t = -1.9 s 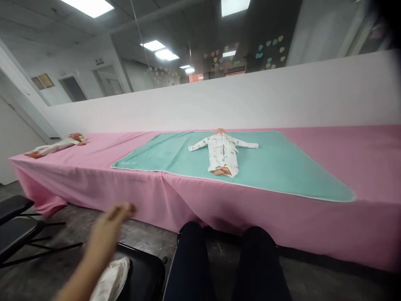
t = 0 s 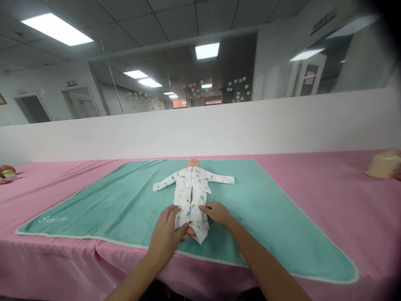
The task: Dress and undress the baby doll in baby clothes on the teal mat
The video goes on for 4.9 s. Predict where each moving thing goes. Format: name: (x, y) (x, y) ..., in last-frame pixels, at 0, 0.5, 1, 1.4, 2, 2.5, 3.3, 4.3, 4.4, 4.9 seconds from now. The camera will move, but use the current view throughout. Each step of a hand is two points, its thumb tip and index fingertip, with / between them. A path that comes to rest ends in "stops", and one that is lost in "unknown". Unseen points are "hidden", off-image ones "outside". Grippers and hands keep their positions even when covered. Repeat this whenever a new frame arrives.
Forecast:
white printed baby pants: (191, 213) (190, 213) (189, 212) (188, 214) (189, 215) (188, 214) (190, 217) (189, 204) stops
left hand: (184, 223)/(183, 215) (173, 211)/(167, 218) (167, 206)/(165, 215) (167, 213)/(162, 219) (167, 213)/(164, 214) (172, 232)/(177, 223) (171, 236)/(167, 242) (176, 178)/(176, 177) (176, 175)/(175, 174) (178, 177)/(179, 177)
right hand: (201, 205)/(211, 214) (201, 201)/(206, 208) (204, 198)/(209, 207) (203, 203)/(208, 210) (206, 210)/(214, 216) (191, 239)/(194, 224) (196, 244)/(195, 246) (188, 174)/(192, 175) (189, 172)/(192, 173) (190, 170)/(193, 171)

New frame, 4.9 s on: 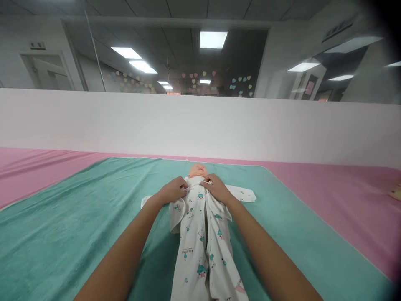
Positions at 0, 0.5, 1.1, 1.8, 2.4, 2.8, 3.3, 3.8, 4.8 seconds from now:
white printed baby pants: (204, 242) (206, 250) (206, 247) (209, 260) (210, 275) (210, 260) (212, 267) (207, 262) (208, 263)
white printed baby shirt: (197, 188) (198, 190) (198, 187) (203, 190) (203, 198) stops
left hand: (184, 192)/(186, 191) (179, 194)/(184, 195) (179, 190)/(180, 186) (201, 196)/(207, 191) (201, 235)/(195, 242) outside/(195, 298) outside outside/(171, 299) outside
right hand: (204, 182)/(206, 184) (209, 182)/(212, 187) (208, 181)/(213, 179) (215, 213)/(214, 193) (213, 239)/(218, 242) outside outside/(205, 299) outside outside

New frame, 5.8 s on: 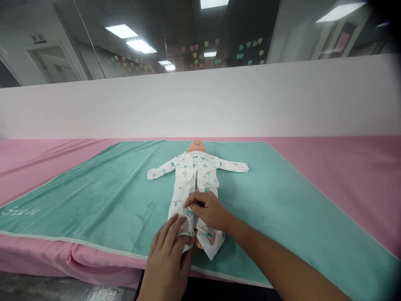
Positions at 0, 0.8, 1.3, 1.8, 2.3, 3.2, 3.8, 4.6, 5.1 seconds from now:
white printed baby pants: (196, 215) (198, 213) (196, 223) (195, 221) (196, 224) (196, 216) stops
left hand: (186, 247)/(190, 241) (199, 240)/(205, 236) (206, 271)/(203, 280) (186, 178)/(186, 177) (191, 188)/(188, 196) (184, 149)/(185, 147) (186, 157)/(188, 155) (192, 151)/(193, 153) (193, 152)/(192, 153)
right hand: (194, 205)/(186, 208) (201, 192)/(195, 193) (209, 182)/(204, 182) (204, 181)/(203, 182) (199, 187)/(198, 190) (199, 152)/(200, 155) (194, 156)/(196, 157) (198, 150)/(196, 152) (196, 152)/(194, 152)

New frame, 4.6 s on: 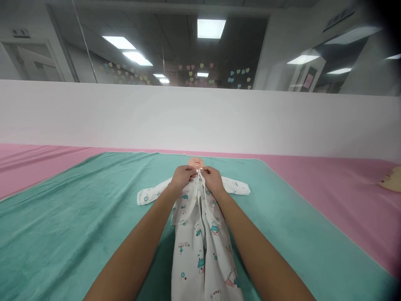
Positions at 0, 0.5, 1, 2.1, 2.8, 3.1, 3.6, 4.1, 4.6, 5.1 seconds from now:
left hand: (197, 171)/(197, 173) (197, 172)/(196, 173) (199, 173)/(196, 171) (196, 176)/(198, 170) (195, 171)/(196, 172) (193, 173)/(199, 171) (191, 178)/(196, 172) (190, 179)/(195, 174) (191, 178)/(196, 173) (196, 184)/(197, 184)
right hand: (203, 170)/(200, 172) (200, 173)/(197, 171) (200, 179)/(194, 175) (202, 178)/(201, 173) (203, 177)/(202, 175) (203, 181)/(200, 178) (201, 194)/(199, 184) (197, 192)/(196, 179) (198, 188)/(197, 176) (201, 192)/(203, 188)

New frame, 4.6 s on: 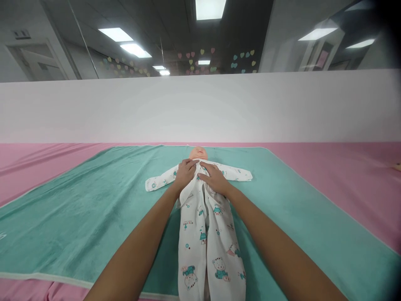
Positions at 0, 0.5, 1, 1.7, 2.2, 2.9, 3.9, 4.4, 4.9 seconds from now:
left hand: (193, 166)/(199, 161) (198, 171)/(199, 170) stops
right hand: (200, 174)/(200, 163) (203, 177)/(205, 173) (207, 172)/(205, 174) (206, 174)/(203, 171) (207, 175)/(205, 169) (207, 175)/(205, 169) (209, 173)/(203, 170) (206, 175)/(205, 169) (205, 175)/(203, 171)

